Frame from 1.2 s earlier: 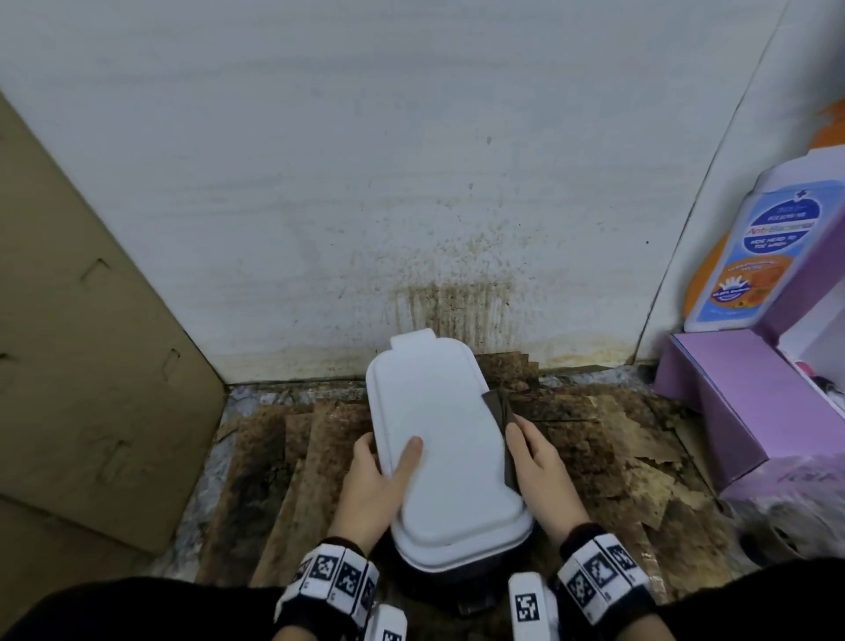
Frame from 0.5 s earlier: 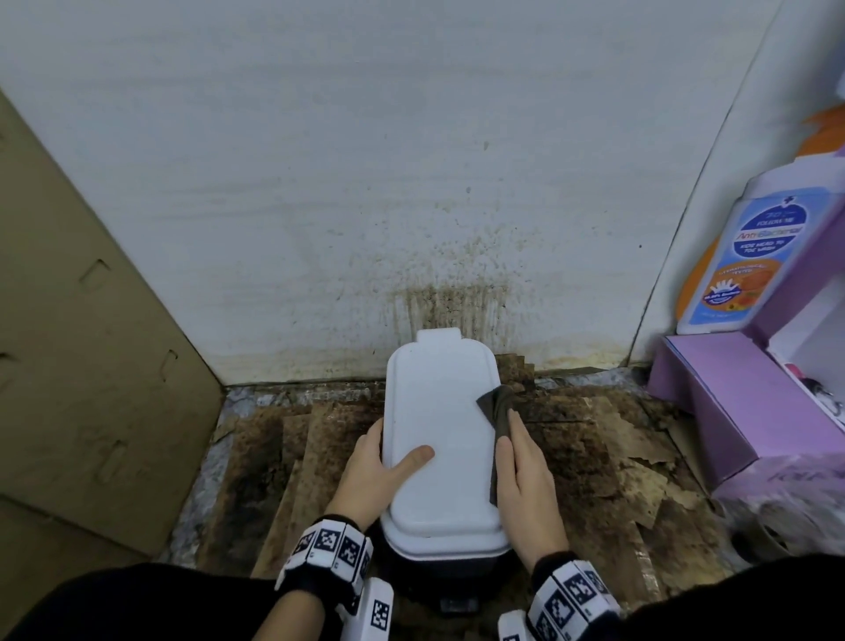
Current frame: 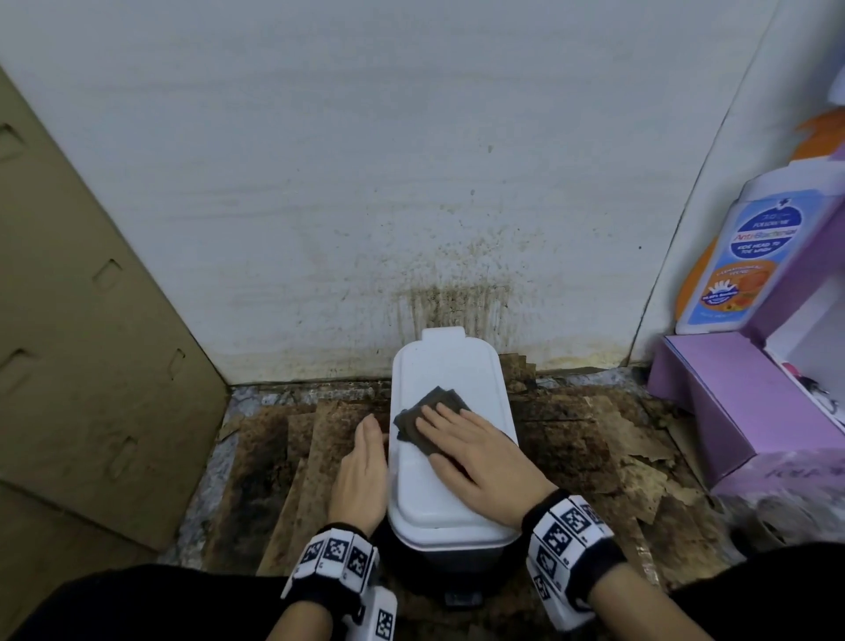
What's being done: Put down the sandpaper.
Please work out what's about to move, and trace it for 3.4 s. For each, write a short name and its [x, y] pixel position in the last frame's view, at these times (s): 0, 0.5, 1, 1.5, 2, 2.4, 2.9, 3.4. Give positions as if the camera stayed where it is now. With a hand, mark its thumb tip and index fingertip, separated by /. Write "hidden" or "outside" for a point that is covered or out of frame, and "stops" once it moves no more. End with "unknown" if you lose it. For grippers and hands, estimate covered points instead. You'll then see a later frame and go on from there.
dark folded sandpaper: [430, 418] [461, 458] [466, 463] [484, 441] outside outside outside outside
left hand: [376, 422]/[382, 411] [420, 420]/[425, 392] [429, 429]/[426, 422] [446, 403]/[445, 399] [801, 321]/[781, 310] outside outside [788, 612]/[801, 594]
right hand: [432, 457]/[416, 417] [490, 461]/[496, 423] [488, 467]/[499, 445] [519, 434]/[516, 415] outside outside outside outside

